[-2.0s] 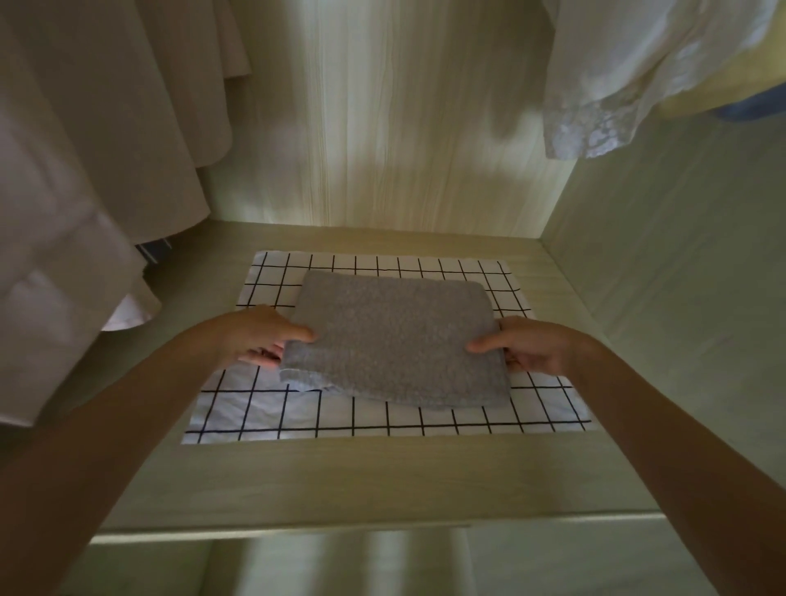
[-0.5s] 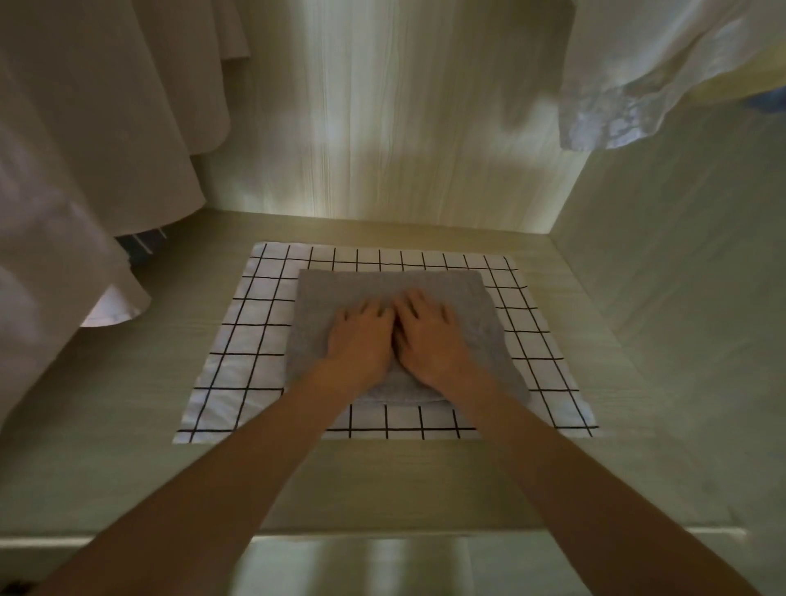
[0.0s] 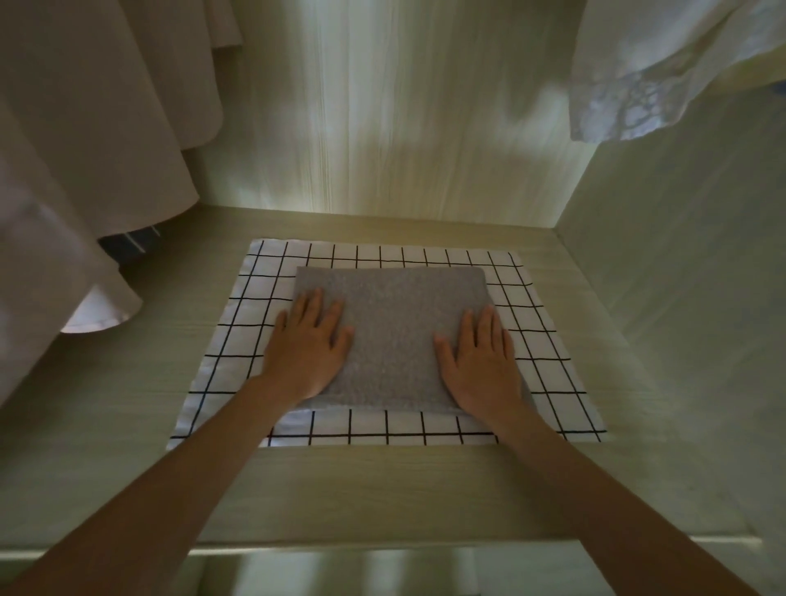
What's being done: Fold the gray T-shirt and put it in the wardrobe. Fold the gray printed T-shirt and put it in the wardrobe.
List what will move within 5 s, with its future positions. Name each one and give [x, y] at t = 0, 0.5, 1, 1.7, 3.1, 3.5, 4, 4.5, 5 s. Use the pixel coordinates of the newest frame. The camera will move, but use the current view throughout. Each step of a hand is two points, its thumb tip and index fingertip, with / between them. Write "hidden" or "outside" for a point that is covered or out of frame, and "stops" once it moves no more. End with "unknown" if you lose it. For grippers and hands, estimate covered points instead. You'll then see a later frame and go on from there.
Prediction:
left hand: [351, 327]/[336, 293] [383, 298]/[372, 266] [328, 285]/[309, 257] [369, 383]/[348, 347] unknown
right hand: [439, 335]/[471, 308] [395, 293]/[398, 268] [441, 293]/[460, 271] [412, 339]/[416, 314] unknown

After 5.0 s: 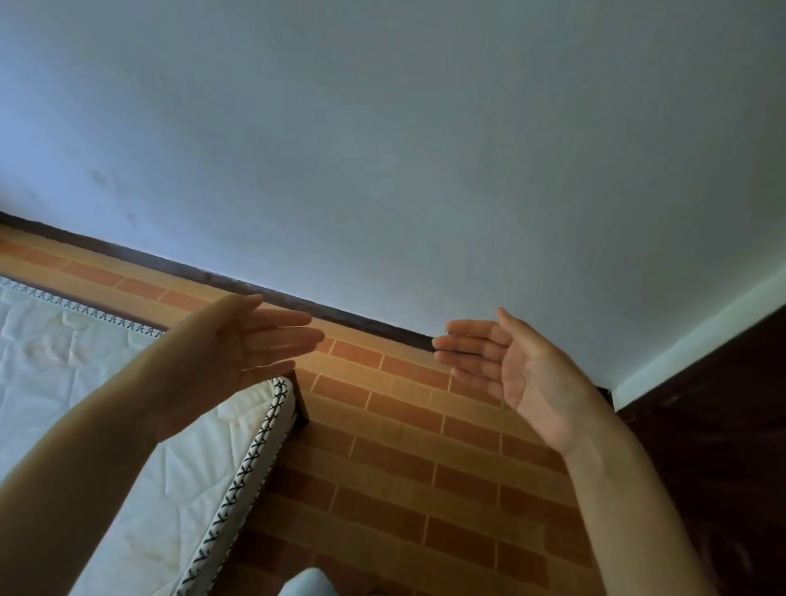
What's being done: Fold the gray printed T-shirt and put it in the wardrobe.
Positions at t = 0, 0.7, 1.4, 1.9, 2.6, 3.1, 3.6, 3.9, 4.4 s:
left hand: [264, 306]/[316, 328] [256, 145]/[285, 157] [174, 92]/[196, 98] [79, 92]/[98, 107] outside outside outside outside outside
right hand: [496, 312]/[445, 331] [380, 139]/[355, 156] [256, 73]/[245, 91] [142, 72]/[139, 91] outside outside outside outside outside

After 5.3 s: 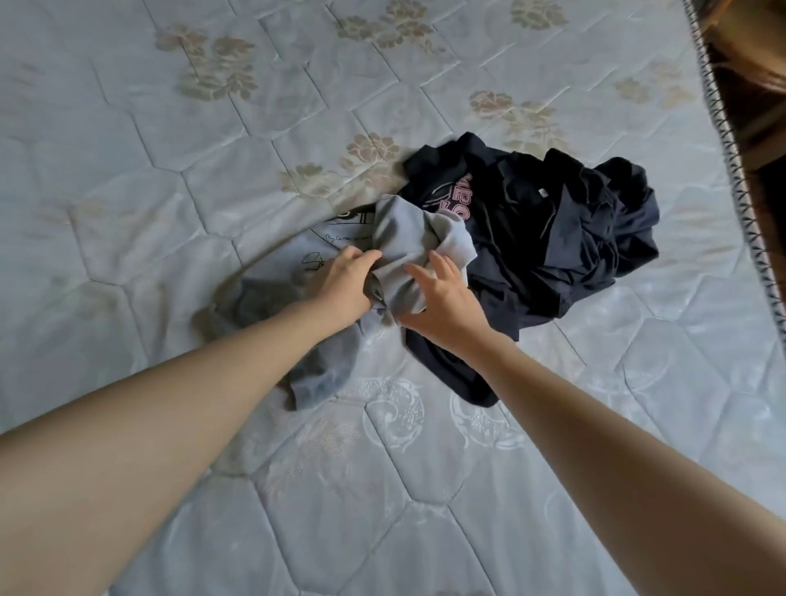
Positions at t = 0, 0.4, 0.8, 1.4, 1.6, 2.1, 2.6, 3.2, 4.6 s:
left hand: [366, 298]/[376, 254] [381, 260]/[377, 271] [397, 114]/[402, 141] unknown
right hand: [399, 311]/[408, 266] [413, 278]/[421, 276] [420, 205]/[434, 219] unknown

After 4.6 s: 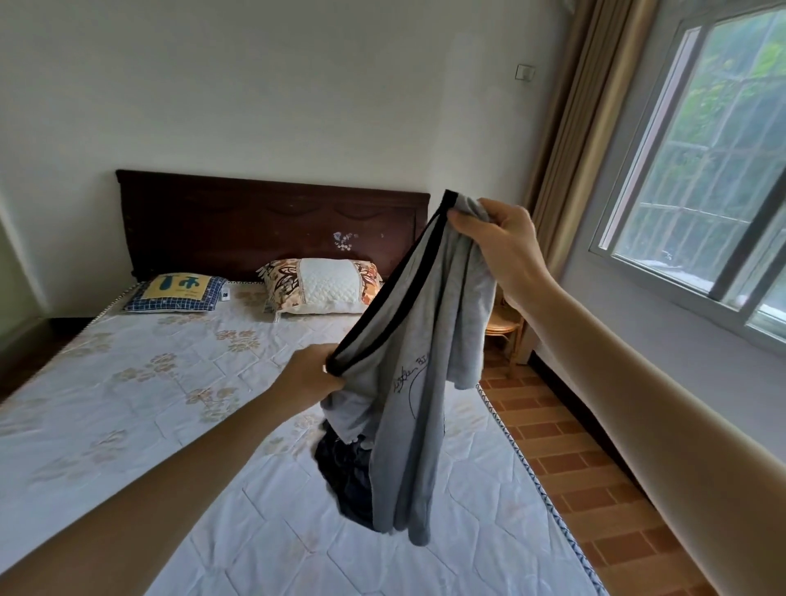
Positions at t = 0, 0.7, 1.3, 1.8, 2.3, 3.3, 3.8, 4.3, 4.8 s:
gray cat-print T-shirt with black collar: [411, 375] [339, 417] outside outside outside outside outside outside outside
left hand: [340, 382]/[337, 376] [200, 332]/[202, 326] outside unknown
right hand: [444, 213]/[452, 235] [412, 340]/[404, 326] [79, 423]/[84, 402] outside outside outside outside outside [124, 439]/[148, 422]

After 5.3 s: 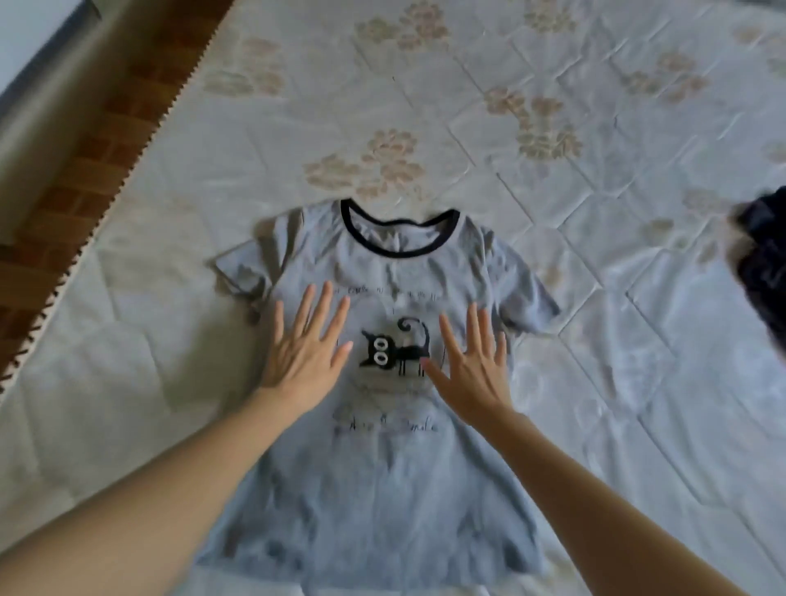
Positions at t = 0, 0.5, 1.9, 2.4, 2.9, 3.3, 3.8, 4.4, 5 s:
gray cat-print T-shirt with black collar: [387, 387] [387, 387] [378, 406] [380, 395] [381, 405] [380, 415] [380, 415] [377, 404] [379, 403]
left hand: [349, 337]/[341, 295] [308, 564]/[315, 493] [231, 580]/[236, 569] [197, 516]/[180, 510] [165, 539]/[152, 548] [243, 529]/[238, 482] [470, 432]/[468, 392] [534, 386]/[518, 374] [537, 372]/[536, 366]
right hand: [420, 353]/[443, 307] [386, 593]/[405, 511] outside [469, 534]/[482, 504] [532, 574]/outside [506, 551]/[551, 510] [514, 413]/[556, 389] [578, 316]/[576, 321] [568, 319]/[574, 344]

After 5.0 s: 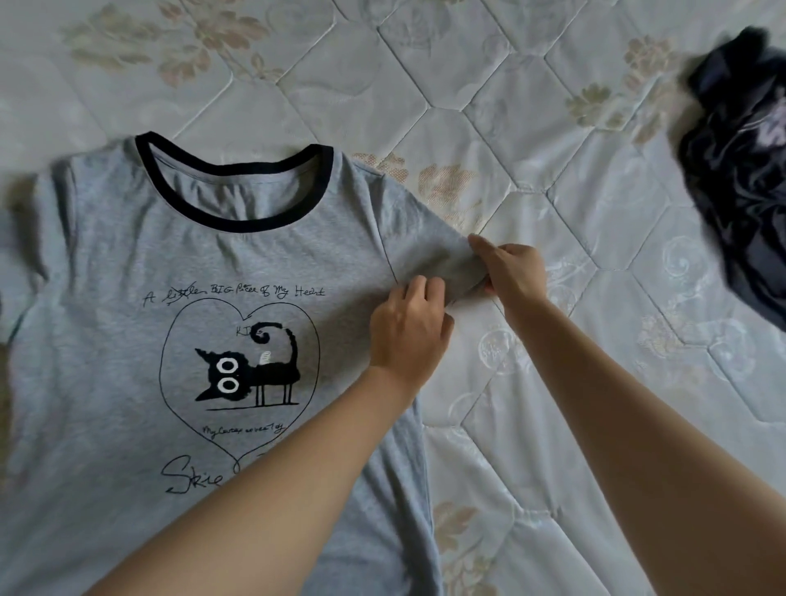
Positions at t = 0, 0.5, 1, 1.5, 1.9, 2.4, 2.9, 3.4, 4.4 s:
gray cat-print T-shirt with black collar: [227, 381] [221, 382] [222, 384] [216, 380] [217, 382] [245, 392] [245, 392] [245, 392] [255, 382]
left hand: [433, 311]/[430, 305] [364, 306]/[379, 296] [376, 282]/[378, 291] [381, 288]/[382, 283] [348, 255]/[338, 216] [420, 237]/[423, 192] [373, 253]/[385, 203] outside/[19, 252] [16, 318]/outside
right hand: [471, 240]/[478, 270] [378, 172]/[369, 200] [377, 310]/[408, 294] [405, 345]/[385, 342] [398, 354]/[394, 328] [365, 373]/[387, 323] [378, 375]/[372, 332] [78, 234]/[93, 279] outside

